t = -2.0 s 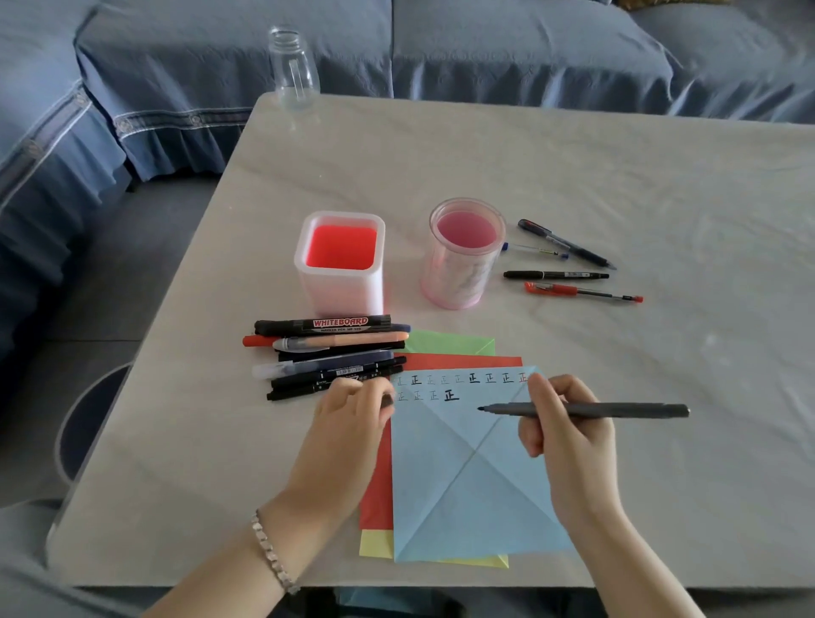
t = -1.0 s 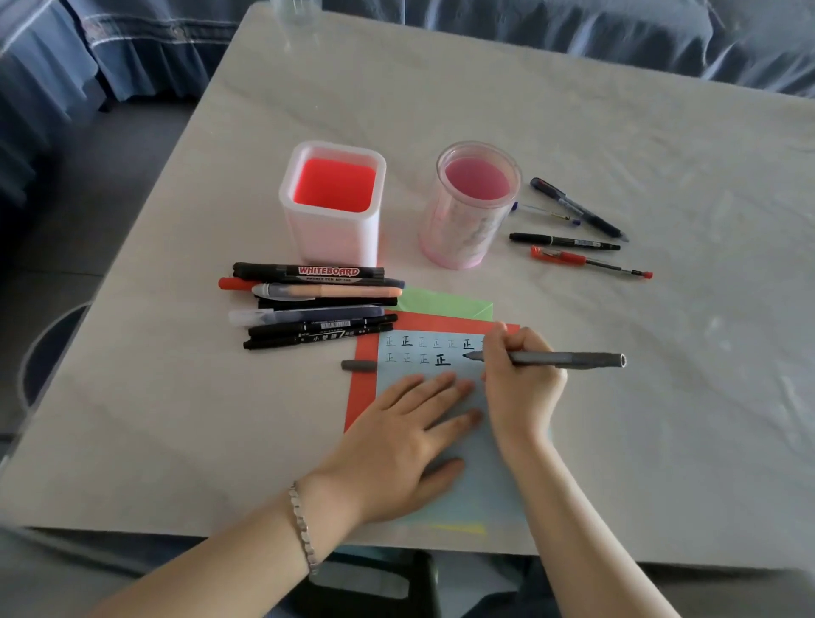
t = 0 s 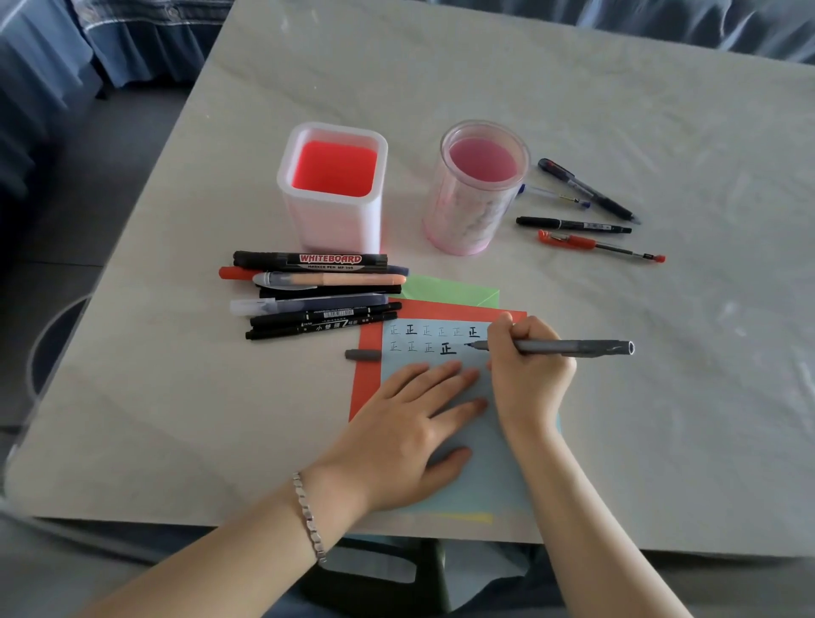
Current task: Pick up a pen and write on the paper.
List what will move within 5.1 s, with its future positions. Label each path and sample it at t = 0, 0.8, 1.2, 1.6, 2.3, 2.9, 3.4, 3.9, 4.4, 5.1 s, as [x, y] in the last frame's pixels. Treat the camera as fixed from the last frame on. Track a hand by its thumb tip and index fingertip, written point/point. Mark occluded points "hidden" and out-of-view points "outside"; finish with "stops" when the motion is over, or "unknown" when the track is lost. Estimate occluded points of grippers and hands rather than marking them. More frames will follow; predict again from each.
gray felt-tip pen: [551, 347] [549, 345] [547, 345] [567, 348] [584, 398] [588, 415] [575, 415] [590, 400] [625, 365] [382, 276]
gray pen cap: [363, 354] [363, 354] [363, 354] [363, 354] [372, 353] [445, 394] [456, 410] [491, 404] [513, 371] hidden
left hand: [468, 444]/[479, 402] [468, 442]/[479, 401] [468, 441]/[479, 400] [468, 443]/[479, 402] [367, 367]/[369, 355] [440, 405]/[451, 396] [461, 417]/[471, 407] [509, 419]/[510, 378] [548, 376]/[567, 383] [334, 287]/[341, 282]
right hand: [502, 312]/[501, 346] [498, 315]/[501, 351] [496, 320]/[505, 356] [515, 323]/[518, 357] [519, 349]/[523, 395] [555, 369]/[529, 406] [529, 366]/[516, 416] [537, 360]/[531, 404] [569, 336]/[576, 380] [592, 256]/[583, 236]

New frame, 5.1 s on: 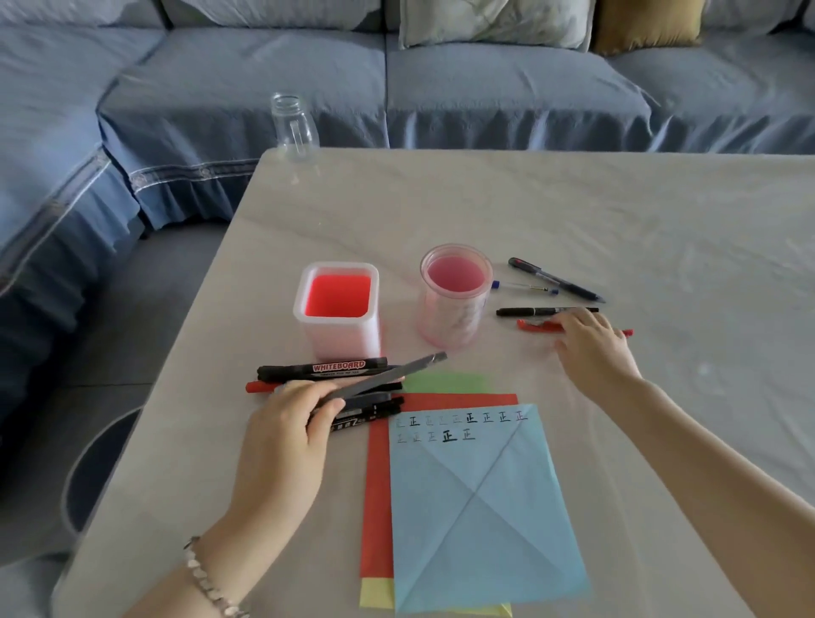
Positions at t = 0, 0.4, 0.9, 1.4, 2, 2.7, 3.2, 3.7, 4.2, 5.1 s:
gray felt-tip pen: [379, 378] [338, 395] [329, 402] stops
red gel pen: [567, 329] [540, 373] [455, 441] [548, 456] [585, 444] [567, 424] [552, 420] stops
clear pen cap with red clip: [532, 326] [519, 364] [441, 445] [431, 447] [421, 448] [396, 448] stops
left hand: [340, 393]/[346, 387] [294, 415]/[289, 393] [449, 449]/[448, 447] [497, 477]/[514, 501] [393, 464]/[420, 433] [490, 538]/[491, 484] stops
right hand: [564, 336]/[554, 318] [542, 381]/[528, 371] [458, 439]/[453, 431] [478, 429]/[518, 474] [536, 409]/[559, 452] [505, 384]/[509, 414] [506, 400]/[518, 432] [505, 402]/[515, 433] [505, 410]/[520, 436] [499, 409]/[515, 435]

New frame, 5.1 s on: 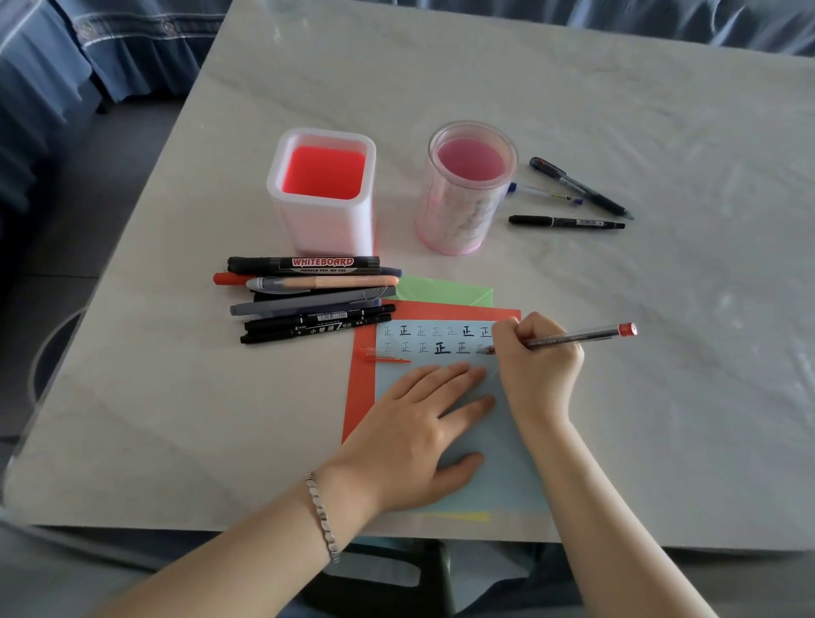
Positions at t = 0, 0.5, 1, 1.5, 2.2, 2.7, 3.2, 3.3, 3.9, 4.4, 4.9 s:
gray felt-tip pen: [312, 301] [312, 301] [312, 301] [312, 301] [312, 301] [312, 301] [312, 301] [312, 301] [312, 301] [322, 329] [287, 332]
red gel pen: [559, 339] [608, 351] [652, 382] [594, 376] [580, 390] [572, 367] [381, 284] [364, 276] [298, 297] [288, 302] [277, 303]
clear pen cap with red clip: [386, 357] [386, 357] [395, 357] [432, 369] [463, 399] [486, 382] hidden hidden hidden hidden hidden
slim black marker: [567, 223] [567, 223] [567, 223] [567, 223] [567, 223] [567, 223] [555, 228] [543, 238] [516, 308] [510, 319] [472, 363]
black marker cap: [527, 220] [527, 220] [527, 220] [527, 220] [527, 220] [527, 220] [528, 230] [521, 232] [485, 299] [474, 307] [449, 362]
left hand: [478, 450]/[485, 400] [476, 451]/[484, 402] [371, 357]/[385, 338] [438, 371]/[438, 365] [470, 404]/[483, 396] [486, 389]/[499, 390] [327, 313]/[339, 310] [301, 291]/[305, 285] [232, 291]/[240, 275] [314, 330]/[310, 292] [447, 372]/[446, 337]
right hand: [504, 325]/[519, 353] [550, 317]/[549, 352] [580, 335]/[576, 368] [541, 318]/[514, 354] [517, 345]/[496, 391] [495, 351]/[495, 377] [569, 241]/[549, 216] [559, 250]/[540, 229] [519, 309]/[497, 295] [509, 325]/[490, 306] [463, 364]/[452, 345]

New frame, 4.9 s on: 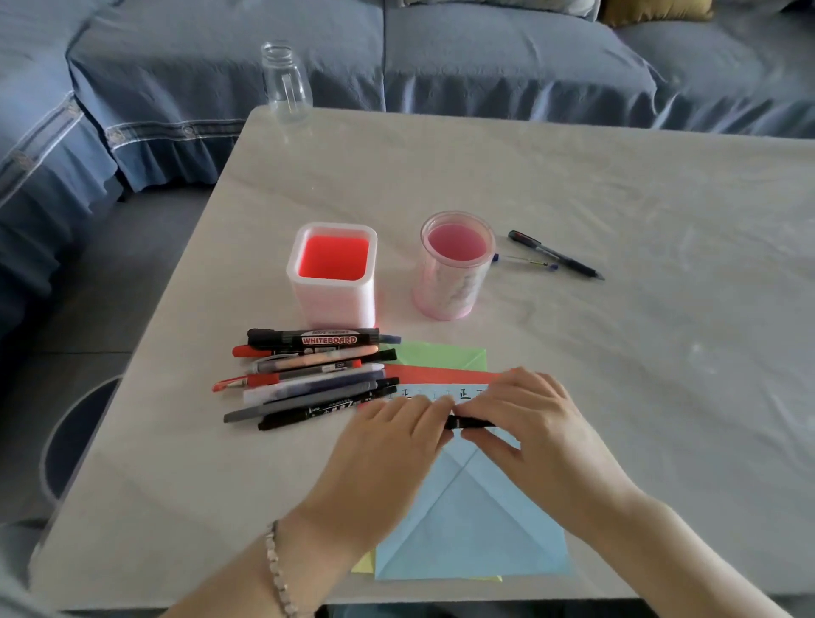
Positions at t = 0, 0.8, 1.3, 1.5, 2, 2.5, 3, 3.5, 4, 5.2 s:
slim black marker: [471, 422] [532, 422] [547, 433] [548, 431] [588, 427] [596, 403] [564, 406] [556, 404] [560, 404] [564, 403]
black marker cap: [451, 422] [454, 453] [465, 446] [464, 447] [395, 432] [343, 420] stops
left hand: [450, 431]/[446, 399] [505, 434]/[508, 471] [474, 463]/[467, 418] [479, 458]/[478, 448] [375, 444]/[382, 388] [483, 471]/[486, 427] [485, 470]/[490, 430] [485, 470]/[492, 424] [485, 469]/[489, 429] [484, 471]/[489, 430]
right hand: [463, 423]/[452, 406] [478, 394]/[510, 438] [523, 396]/[539, 442] [520, 392]/[535, 438] [554, 387]/[564, 428] [545, 361]/[532, 377] [519, 380]/[529, 417] [513, 380]/[519, 415] [514, 389]/[530, 419] [523, 392]/[538, 419]

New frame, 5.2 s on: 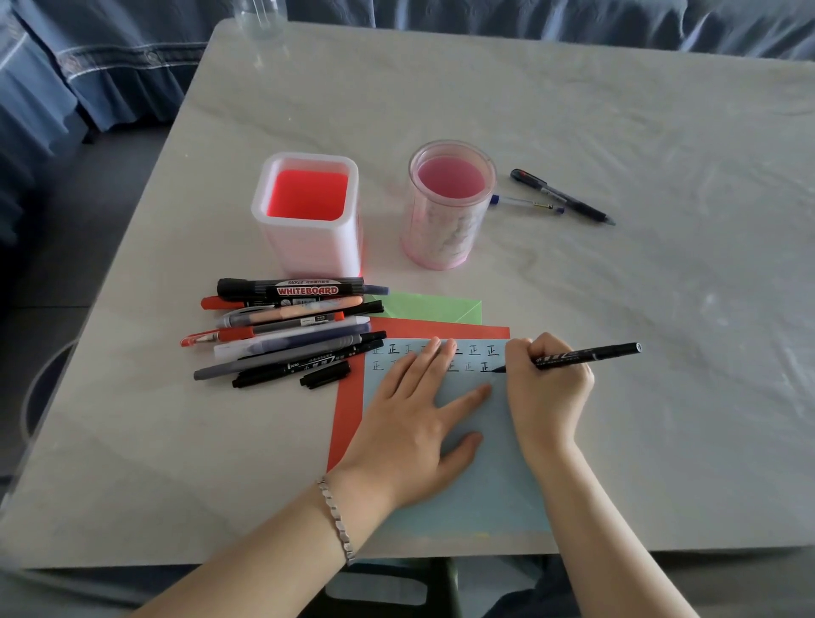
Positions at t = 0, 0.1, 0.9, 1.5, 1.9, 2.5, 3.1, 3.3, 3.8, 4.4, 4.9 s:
slim black marker: [565, 358] [574, 359] [559, 369] [556, 377] [527, 388] [463, 321] [366, 323] [310, 322] [283, 332] stops
black marker cap: [326, 375] [326, 375] [335, 375] [411, 394] [428, 410] hidden hidden hidden hidden hidden hidden
blue gel pen: [525, 204] [525, 204] [525, 204] [525, 204] [525, 204] [525, 204] [513, 223] [544, 252] [482, 324] [550, 376] [605, 399]
blue pen cap: hidden hidden hidden hidden hidden hidden [496, 216] [507, 225] [422, 295] [463, 397] [427, 376]
left hand: [475, 427]/[481, 386] [474, 427]/[482, 386] [329, 403]/[328, 376] [425, 400]/[435, 384] [452, 410]/[466, 411] [443, 319]/[443, 318] [340, 326]/[342, 317] [291, 327]/[292, 323] [334, 337]/[327, 280] [489, 391]/[508, 405] [443, 385]/[444, 382]
right hand: [519, 346]/[535, 374] [522, 344]/[537, 374] [482, 339]/[500, 372] [556, 321]/[488, 375] [514, 344]/[513, 405] [458, 334]/[466, 343] [529, 230]/[519, 218] [563, 263]/[544, 252] [508, 336]/[477, 325] [472, 341]/[500, 391] [541, 354]/[571, 406]

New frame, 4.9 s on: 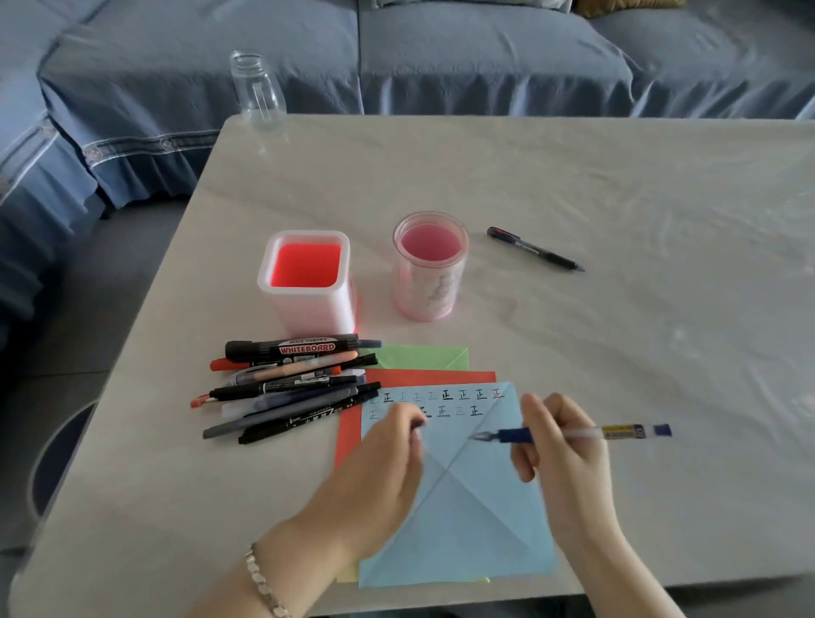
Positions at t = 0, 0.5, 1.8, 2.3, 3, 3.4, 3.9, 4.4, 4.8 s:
blue gel pen: [573, 433] [631, 432] [563, 398] [563, 398] [562, 396] [561, 396] [579, 400] [600, 441] [551, 436]
blue pen cap: [418, 422] [391, 427] [376, 422] [376, 422] [376, 422] [376, 422] [376, 422] [386, 416] [396, 410]
left hand: [432, 429]/[434, 426] [389, 438]/[389, 413] [484, 469]/[489, 429] [486, 468]/[488, 428] [484, 467]/[488, 427] [484, 466]/[488, 427] [484, 467]/[488, 428] [401, 423]/[407, 398] [397, 424]/[399, 416]
right hand: [520, 395]/[549, 442] [585, 388]/[569, 411] [518, 375]/[527, 411] [517, 375]/[530, 411] [516, 379]/[534, 411] [514, 383]/[533, 413] [529, 379]/[542, 411] [534, 400]/[544, 440] [501, 405]/[486, 420]

